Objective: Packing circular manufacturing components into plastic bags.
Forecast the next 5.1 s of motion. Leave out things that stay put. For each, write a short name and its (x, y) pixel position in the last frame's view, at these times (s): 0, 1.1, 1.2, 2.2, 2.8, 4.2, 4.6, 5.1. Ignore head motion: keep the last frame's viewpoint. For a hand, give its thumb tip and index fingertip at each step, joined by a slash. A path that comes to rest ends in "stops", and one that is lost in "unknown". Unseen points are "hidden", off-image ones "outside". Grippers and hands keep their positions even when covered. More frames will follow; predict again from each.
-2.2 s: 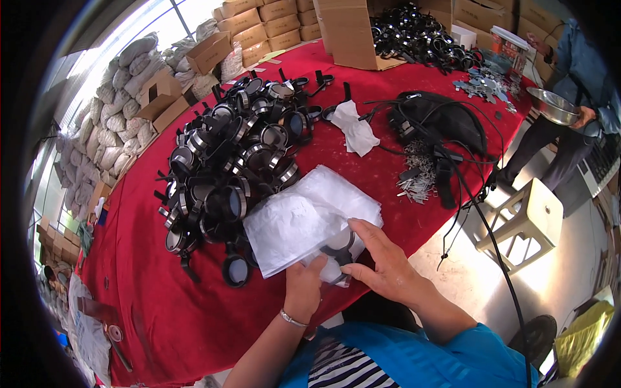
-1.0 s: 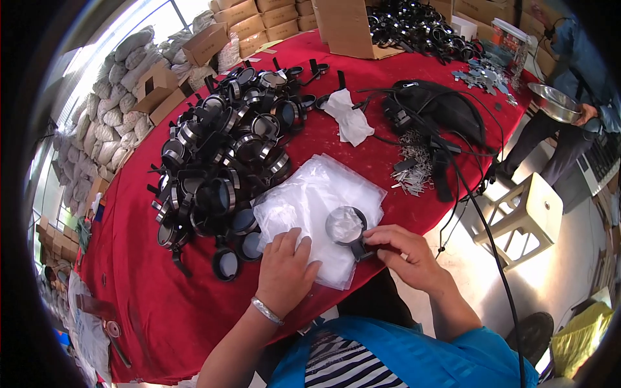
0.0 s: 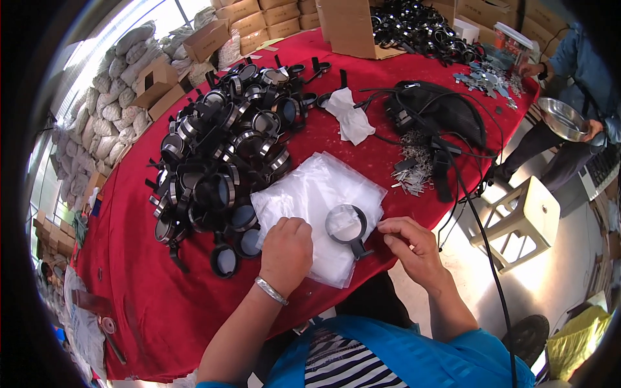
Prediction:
stack of clear plastic bags: (317, 213) (317, 213) (317, 213) (317, 213) (317, 213) (323, 229) (324, 230) (332, 234)
round black component with bracket: (345, 224) (345, 224) (345, 224) (345, 224) (345, 224) (383, 216) (380, 221) (379, 220)
clear plastic bag: hidden (292, 194) (295, 184) (307, 195) (304, 232) hidden hidden hidden
left hand: (308, 240)/(307, 230) (240, 223)/(242, 208) (247, 219)/(243, 195) (272, 211)/(265, 172) (287, 192)/(287, 167) (301, 222)/(280, 202) (289, 226)/(277, 212) (302, 237)/(299, 227)
right hand: (390, 238)/(384, 229) (325, 200)/(324, 201) (327, 190)/(325, 197) (358, 190)/(360, 194) (361, 272)/(357, 248) (395, 252)/(399, 245) (389, 258)/(393, 251) (389, 259)/(393, 252)

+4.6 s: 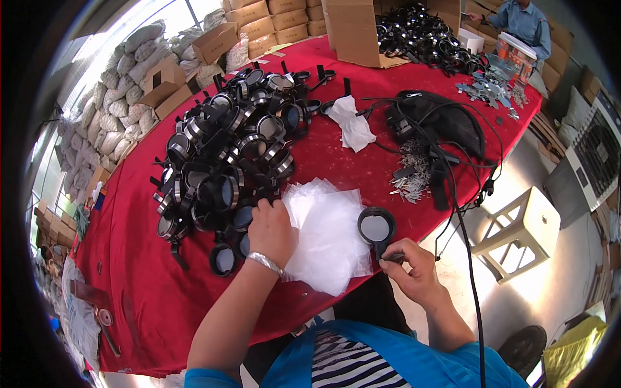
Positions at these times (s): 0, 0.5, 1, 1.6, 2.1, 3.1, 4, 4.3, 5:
stack of clear plastic bags: (322, 234) (329, 238) (324, 237) (325, 239) (344, 189) (344, 185) (345, 184) (343, 189) (342, 200)
round black component with bracket: (376, 226) (375, 225) (376, 225) (397, 215) (412, 208) (417, 205) (407, 206) (409, 208) (412, 210)
left hand: (288, 228)/(277, 214) (300, 240)/(298, 230) (300, 229)/(287, 197) (293, 224)/(288, 217) (318, 162)/(322, 155) (324, 210)/(332, 197) (316, 198)/(325, 197) (326, 167)/(327, 138) (319, 176)/(312, 170)
right hand: (384, 263)/(388, 256) (384, 264)/(389, 258) (386, 264)/(390, 256) (403, 253)/(406, 247) (419, 251)/(424, 244) (419, 250)/(423, 242) (413, 249)/(418, 241) (415, 251)/(419, 243) (417, 253)/(422, 246)

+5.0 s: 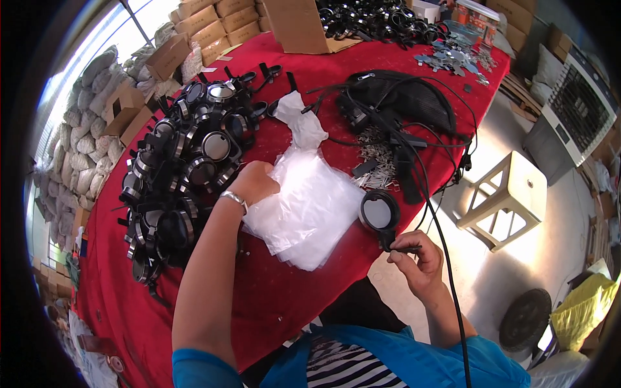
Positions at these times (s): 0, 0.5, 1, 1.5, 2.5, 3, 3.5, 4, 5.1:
stack of clear plastic bags: (304, 208) (290, 199) (296, 210) stops
round black component with bracket: (378, 211) (380, 210) (381, 212) (379, 214) (378, 214) (274, 165) (259, 188) stops
round black component with bracket: hidden hidden hidden hidden hidden hidden hidden (227, 177) (254, 167)
left hand: (275, 186)/(268, 180) (263, 206)/(260, 198) (274, 239)/(286, 231) (266, 239)/(272, 215) (310, 253)/(303, 216) (325, 274)/(306, 233) (240, 312)/(233, 301) (198, 305)/(197, 305) (189, 301)/(194, 305)
right hand: (392, 256)/(397, 247) (393, 253)/(399, 245) (395, 254)/(399, 248) (398, 256)/(400, 249) (394, 257)/(399, 249) (296, 209)/(306, 196) (288, 192)/(286, 173) (242, 195)/(238, 188) (280, 148)/(281, 144)

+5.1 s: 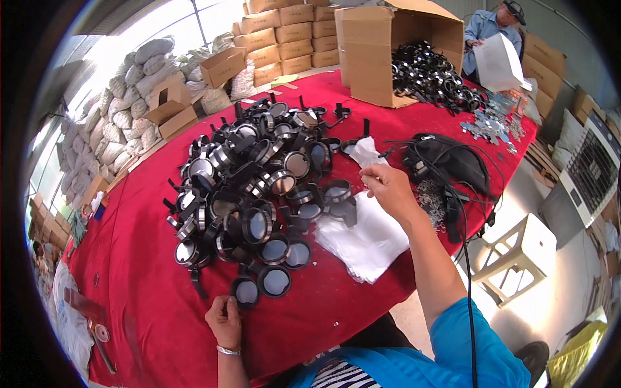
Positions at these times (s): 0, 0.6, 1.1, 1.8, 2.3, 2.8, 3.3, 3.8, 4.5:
clear plastic bag: hidden hidden hidden (327, 260) (302, 320) (291, 308) (283, 293) (301, 301) (318, 323)
left hand: (231, 297)/(234, 302) (236, 291)/(239, 295) (228, 296)/(232, 299) (306, 299)/(314, 287) (255, 313)/(253, 303) (278, 320)/(281, 328) (279, 315)/(277, 292) (248, 310)/(233, 294) (308, 338)/(303, 339)
right hand: (366, 181)/(364, 178) outside (373, 248)/(373, 235) (347, 295)/(347, 287) (318, 302)/(314, 300) (312, 299)/(307, 300) (319, 315)/(304, 300) (329, 303)/(333, 308) (352, 299)/(342, 299)

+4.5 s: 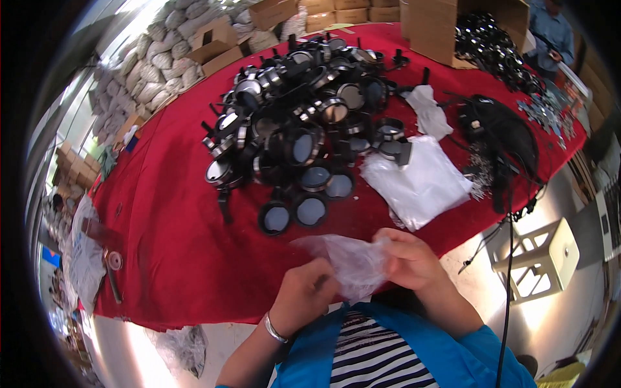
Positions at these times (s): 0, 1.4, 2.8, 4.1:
clear plastic bag: (347, 264) (327, 243) (289, 239) (170, 183)
round black component with bracket: (276, 218) (242, 235) (276, 228) (162, 187)
left hand: (332, 280)/(327, 279) (244, 244)/(234, 222) (290, 257)/(276, 245) (158, 195)/(156, 194)
right hand: (390, 243)/(379, 241) (365, 226)/(366, 230) (311, 310)/(303, 306) (353, 249)/(348, 231)

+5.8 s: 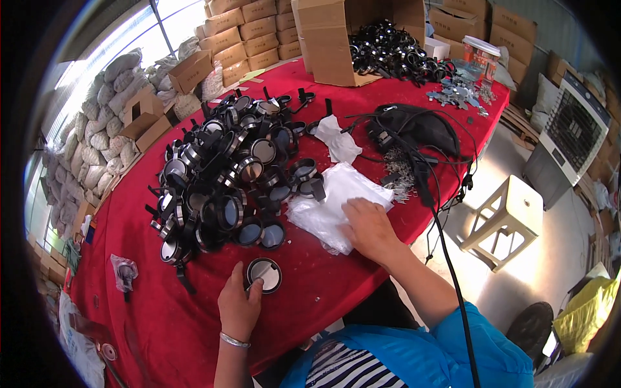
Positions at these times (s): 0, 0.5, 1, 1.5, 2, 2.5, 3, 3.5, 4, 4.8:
round black component with bracket: (264, 275) (258, 269) (258, 269) (258, 269) (258, 269) (258, 269) (258, 269) (279, 292) (278, 276) (275, 283)
clear plastic bag: hidden (318, 228) (294, 279) (296, 317) (296, 272) (302, 291) (325, 285) (301, 267) (283, 271) (264, 300)
left hand: (260, 283)/(240, 262) (278, 283)/(270, 270) (266, 285)/(278, 278) (285, 308)/(291, 289) (302, 290)/(293, 272) (313, 296)/(306, 295) (249, 284)/(246, 277) (270, 308)/(267, 279) (273, 293)/(263, 276) (228, 314)/(216, 297)
right hand: (343, 225)/(346, 208) (335, 260)/(337, 253) (311, 292)/(304, 278) (305, 274)/(292, 249) (311, 272)/(324, 276) (309, 283)/(306, 291) (346, 256)/(343, 263) (327, 251)/(320, 250) (300, 311)/(298, 309) (286, 285)/(285, 274)

